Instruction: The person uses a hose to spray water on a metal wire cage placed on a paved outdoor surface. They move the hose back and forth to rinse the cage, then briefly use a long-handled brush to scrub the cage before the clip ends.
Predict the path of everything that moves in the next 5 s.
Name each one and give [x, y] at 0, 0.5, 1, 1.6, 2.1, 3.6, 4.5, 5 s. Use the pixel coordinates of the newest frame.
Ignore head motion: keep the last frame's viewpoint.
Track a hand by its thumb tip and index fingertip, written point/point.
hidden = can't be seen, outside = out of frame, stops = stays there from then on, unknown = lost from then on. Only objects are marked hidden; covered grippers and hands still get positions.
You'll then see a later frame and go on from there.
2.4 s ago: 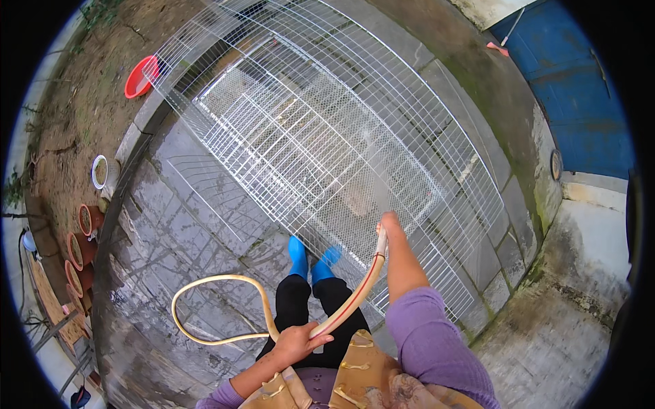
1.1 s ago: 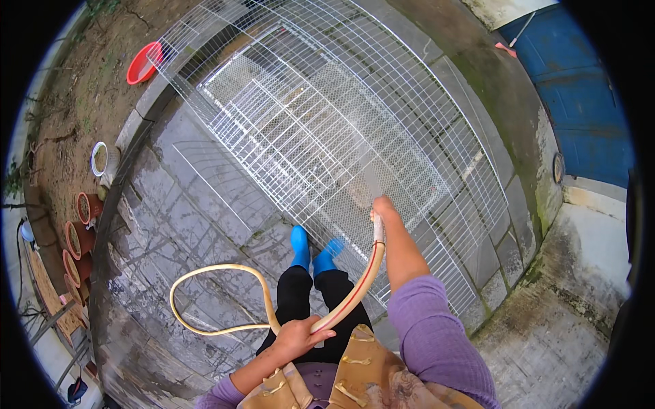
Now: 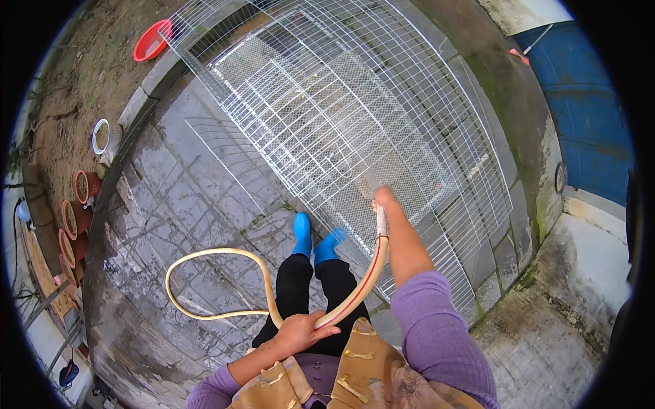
beige hose with red stripe: [364, 286] [359, 285] [358, 292] [336, 315] [321, 328] [74, 196] [141, 89] [166, 67]
left hand: [338, 331]/[323, 322] [333, 330]/[318, 322] [331, 337]/[317, 327] [310, 358]/[293, 345] [297, 393]/[282, 377] [32, 252]/[37, 255] [86, 112]/[87, 119] [118, 75]/[120, 81]
right hand: [379, 192]/[376, 192] [376, 187]/[375, 188] [372, 195]/[371, 194] [386, 236]/[381, 237] [387, 238]/[381, 237] [172, 89]/[173, 95] [232, 37]/[231, 40] [241, 32]/[238, 37]

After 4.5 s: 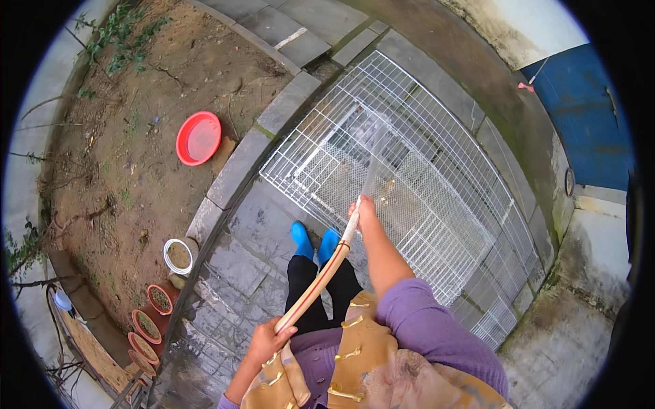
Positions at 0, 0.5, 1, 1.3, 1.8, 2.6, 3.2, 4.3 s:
beige hose with red stripe: [321, 280] [319, 241] [321, 242] [332, 249] [335, 251] [345, 257] [349, 272] [352, 279]
left hand: [295, 329]/[287, 328] [294, 276]/[287, 273] [293, 270]/[284, 272] [297, 273]/[288, 273] [301, 272]/[291, 273] [311, 276]/[300, 276] [316, 286]/[306, 283] [318, 293]/[306, 289]
right hand: [362, 194]/[359, 194] [349, 169]/[346, 174] [355, 176]/[352, 180] [373, 194]/[369, 198] [381, 203]/[378, 207] [391, 206]/[387, 209] [382, 227]/[379, 229] [377, 227]/[374, 229]

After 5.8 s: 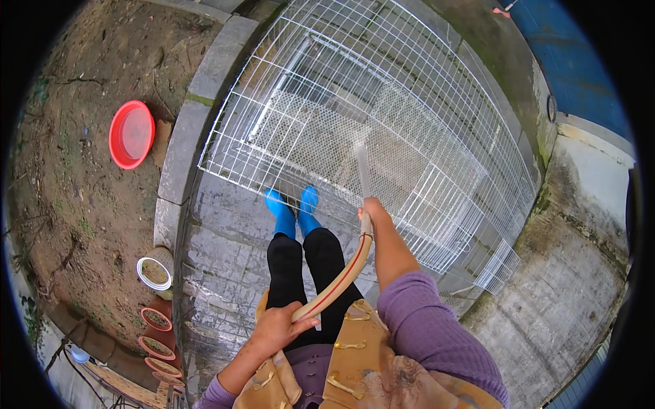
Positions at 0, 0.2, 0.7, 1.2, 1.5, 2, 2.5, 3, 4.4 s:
beige hose with red stripe: [349, 273] [349, 274] [351, 279] [351, 281] [358, 280] [357, 277] [358, 277] [353, 277] [346, 259]
left hand: [319, 322]/[299, 316] [320, 323]/[299, 317] [322, 327]/[301, 321] [324, 326]/[306, 319] [329, 322]/[312, 314] [330, 319]/[312, 311] [332, 323]/[313, 314] [330, 331]/[311, 321] [321, 311]/[303, 307]
right hand: [368, 202]/[364, 203] [368, 202]/[364, 204] [364, 202]/[360, 205] [367, 213]/[365, 215] [370, 214]/[369, 217] [363, 207]/[361, 213] [357, 205]/[355, 210] [323, 190]/[322, 194] [341, 165]/[339, 170]

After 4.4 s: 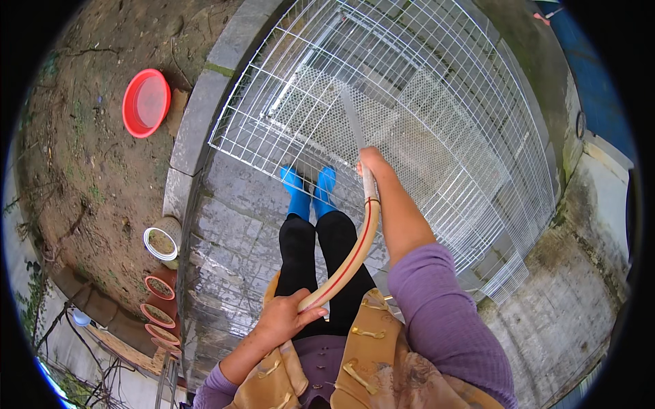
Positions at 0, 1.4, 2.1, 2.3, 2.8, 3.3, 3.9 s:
beige hose with red stripe: [357, 255] [355, 235] [331, 196] [331, 197] [330, 196] [334, 197] [338, 233]
left hand: [325, 312]/[307, 304] [331, 260]/[317, 256] [308, 251]/[296, 245] [308, 254]/[294, 247] [307, 253]/[294, 246] [310, 253]/[297, 246] [301, 284]/[290, 278]
right hand: [362, 152]/[359, 156] [357, 175]/[358, 180] [368, 162]/[369, 163] [369, 157]/[373, 153] [374, 156]/[378, 151] [361, 162]/[365, 155] [367, 149]/[359, 148]

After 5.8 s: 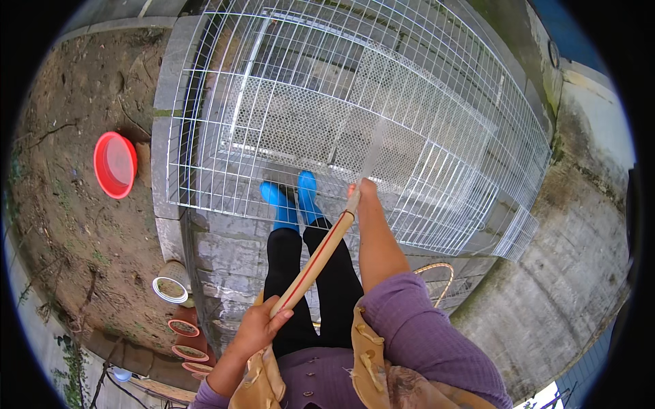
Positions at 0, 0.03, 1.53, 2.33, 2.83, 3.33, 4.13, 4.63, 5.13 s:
beige hose with red stripe: [317, 262] [318, 261] [324, 254] [326, 254] [321, 246] [322, 244] [307, 248] [345, 267] [346, 264]
left hand: [292, 313]/[281, 313] [292, 312]/[281, 313] [293, 308]/[281, 307] [294, 308]/[283, 306] [292, 302]/[281, 304] [292, 300]/[281, 301] [286, 297]/[277, 300] [314, 331]/[301, 324] [317, 330]/[303, 324]
right hand: [361, 179]/[355, 181] [361, 179]/[356, 181] [379, 159]/[371, 161] [383, 156]/[376, 159] [380, 171]/[373, 173] [389, 170]/[381, 172] [366, 192]/[362, 191] [333, 178]/[332, 182] [331, 171]/[331, 175]

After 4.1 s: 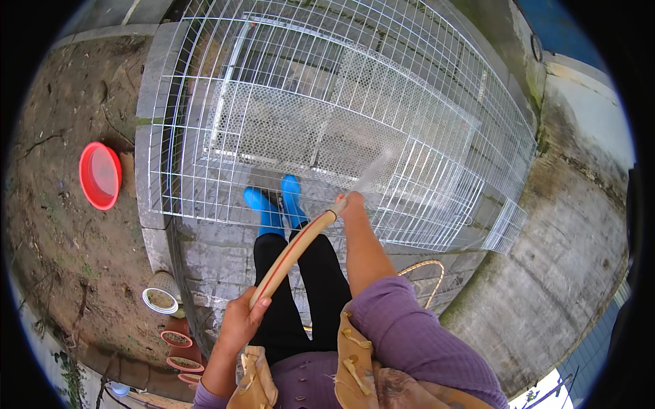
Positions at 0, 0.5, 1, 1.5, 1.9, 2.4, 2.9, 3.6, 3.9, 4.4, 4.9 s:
beige hose with red stripe: [292, 252] [332, 269] [332, 266] [332, 266] [331, 266] [325, 267] [326, 269] [316, 268] [306, 284] [285, 329] [364, 359]
left hand: [272, 302]/[264, 306] [304, 335]/[290, 329] [306, 334]/[292, 329] [306, 334]/[292, 328] [306, 337]/[293, 330] [300, 338]/[289, 332] [302, 341]/[290, 335] [296, 339]/[286, 335] [291, 359]/[280, 350] [273, 398]/[267, 387] [318, 395]/[311, 381]
right hand: [349, 192]/[346, 192] [316, 180]/[315, 184] [314, 173]/[313, 177] [312, 174]/[312, 177] [306, 172]/[305, 177] [304, 170]/[303, 174] [297, 172]/[297, 177] [310, 165]/[308, 169] [287, 178]/[286, 181] [334, 210]/[330, 211] [444, 294]/[436, 287]

